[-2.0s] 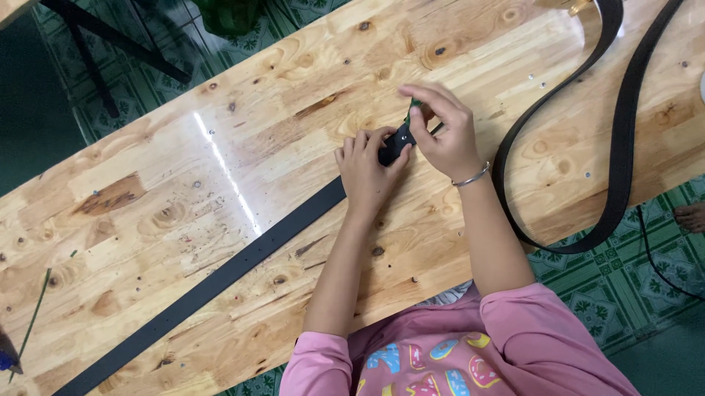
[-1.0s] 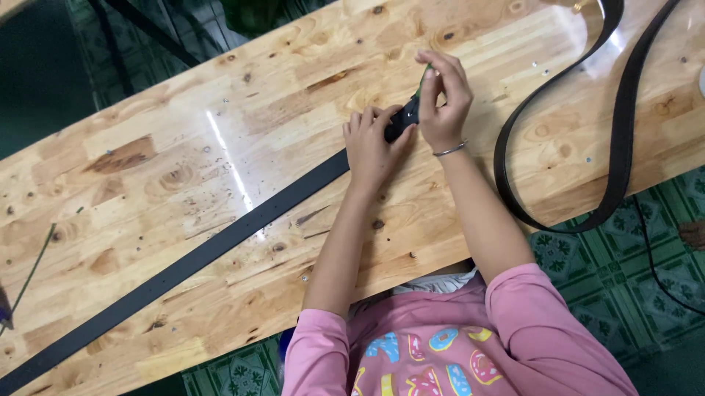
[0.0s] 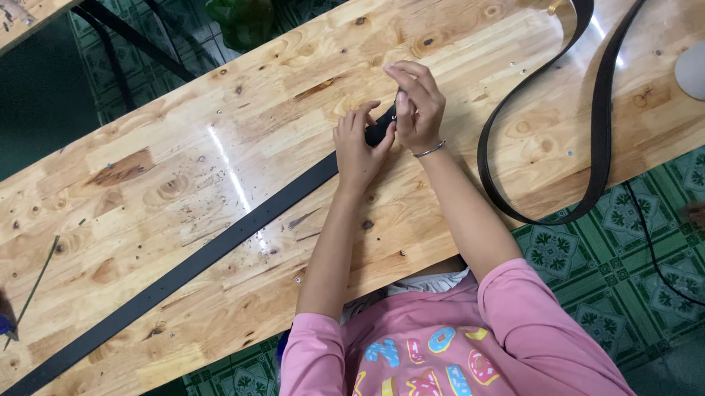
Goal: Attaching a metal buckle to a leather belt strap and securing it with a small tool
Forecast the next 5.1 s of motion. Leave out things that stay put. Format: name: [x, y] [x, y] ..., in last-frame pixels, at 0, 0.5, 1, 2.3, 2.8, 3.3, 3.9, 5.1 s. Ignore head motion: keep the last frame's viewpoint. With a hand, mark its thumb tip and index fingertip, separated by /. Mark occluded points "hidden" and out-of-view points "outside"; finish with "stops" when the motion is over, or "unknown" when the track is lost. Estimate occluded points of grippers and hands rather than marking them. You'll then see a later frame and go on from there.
small green-handled screwdriver: [398, 99] [392, 85] [398, 85] stops
left hand: [393, 126]/[380, 105] [392, 131]/[377, 95] [404, 140]/[408, 106] [396, 134]/[403, 105] [382, 124]/[368, 98] [347, 121]/[349, 117] [350, 129]/[345, 135] [358, 132]/[355, 138]
right hand: [403, 91]/[386, 68] [387, 83]/[384, 72] [402, 84]/[393, 70] stops

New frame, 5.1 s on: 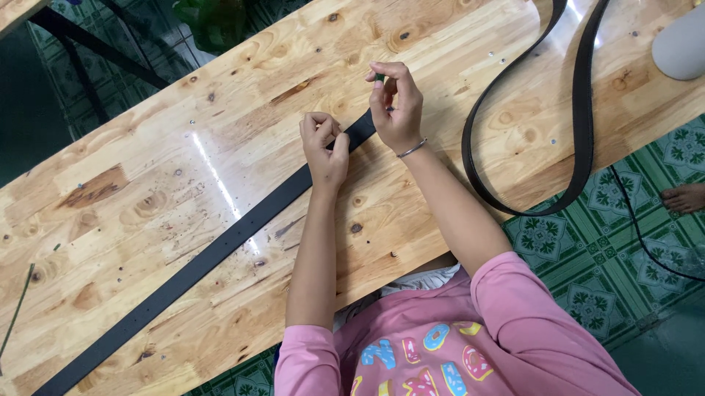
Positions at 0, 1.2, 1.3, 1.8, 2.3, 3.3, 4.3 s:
left hand: [339, 136]/[337, 143] [341, 122]/[341, 120] [339, 123]/[341, 120] [336, 128]/[340, 126] [335, 129]/[342, 128] [332, 127]/[341, 136] [378, 128]/[363, 111]
right hand: [378, 81]/[372, 68] [379, 81]/[373, 68] [378, 82]/[372, 68] [378, 81]/[372, 67] [374, 75]/[372, 64] [370, 76]/[358, 63] [376, 76]/[357, 64]

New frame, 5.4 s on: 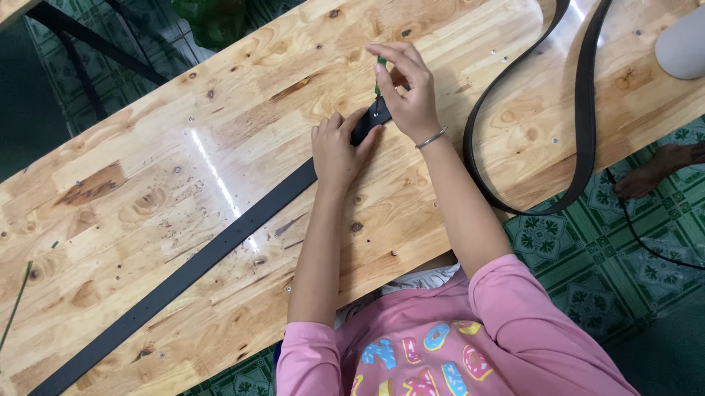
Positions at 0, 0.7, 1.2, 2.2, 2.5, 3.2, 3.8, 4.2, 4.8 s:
small green-handled screwdriver: [379, 81] [389, 70] [387, 73] [382, 85] [376, 77] [380, 77] [388, 79] [375, 78] [379, 78]
right hand: [379, 65]/[366, 47] [385, 59]/[381, 36] [390, 62]/[376, 39] [391, 75]/[372, 59] [375, 72]/[373, 53] [372, 66]/[384, 55] [379, 57]/[384, 52] [373, 69]/[361, 48] [370, 65]/[370, 52]

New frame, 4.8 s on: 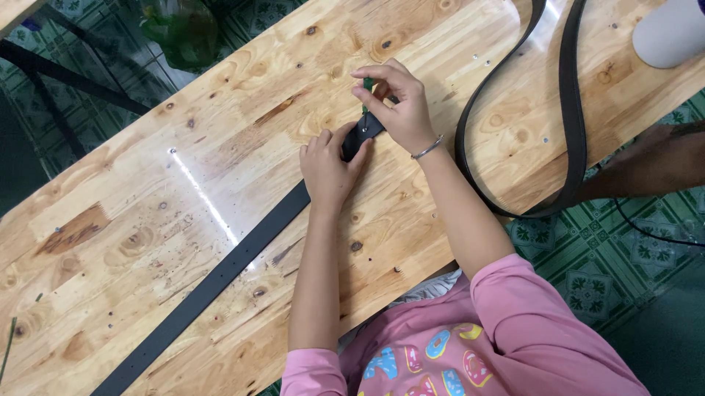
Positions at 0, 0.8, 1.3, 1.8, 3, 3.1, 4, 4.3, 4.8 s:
right hand: [356, 87]/[355, 76] [356, 91]/[354, 79] [359, 87]/[369, 85] [357, 97]/[349, 85] [367, 87]/[354, 74] [368, 87]/[358, 73] [360, 87]/[369, 82] [361, 95]/[353, 84] [356, 97]/[361, 81]

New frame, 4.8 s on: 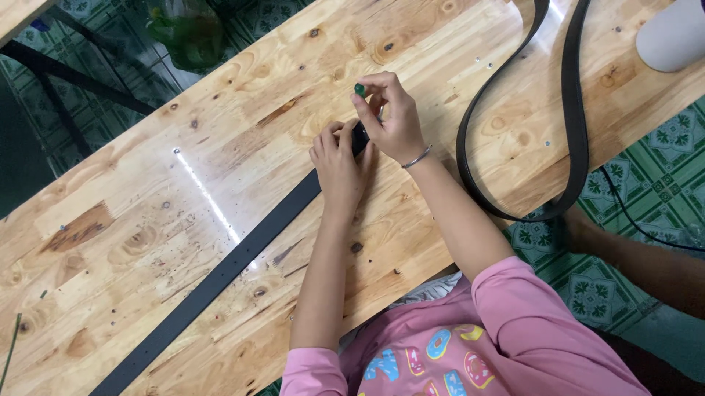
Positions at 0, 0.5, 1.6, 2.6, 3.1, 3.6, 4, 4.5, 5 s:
small green-handled screwdriver: [360, 98] [363, 104] [364, 101] [381, 80] hidden hidden hidden [362, 116] [341, 136]
left hand: [371, 142]/[353, 119] [369, 139]/[354, 122] [366, 138]/[357, 127] [379, 144]/[360, 129] [368, 153]/[347, 145] [370, 156]/[347, 147] [369, 156]/[345, 147] [369, 153]/[354, 145] [363, 150]/[353, 136]
right hand: [356, 99]/[360, 83] [356, 100]/[351, 90] [361, 98]/[353, 82] [375, 86]/[389, 71] [385, 97]/[399, 96] unknown

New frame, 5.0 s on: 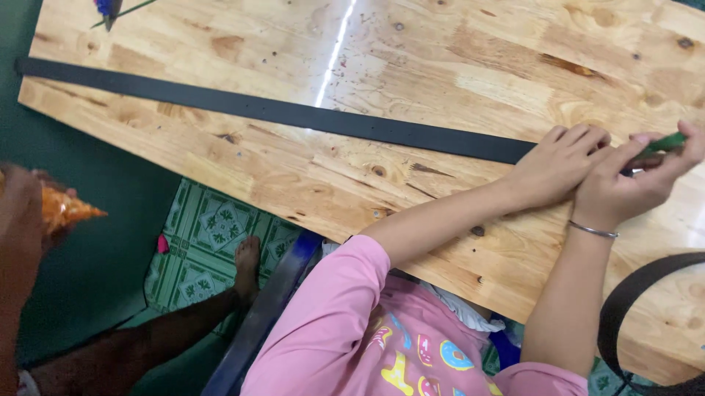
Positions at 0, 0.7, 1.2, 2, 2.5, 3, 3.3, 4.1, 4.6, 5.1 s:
small green-handled screwdriver: [658, 147] [650, 137] [688, 165] outside outside outside outside outside outside outside
left hand: [597, 169]/[608, 151] [602, 176]/[617, 151] [603, 185]/[646, 151] [608, 128]/[567, 159] [611, 133]/[586, 158] [629, 176]/[632, 156] [629, 191]/[623, 159] stops
right hand: [650, 140]/[682, 121] [613, 137]/[668, 109] [696, 156]/outside outside outside outside outside outside/[700, 162] outside outside

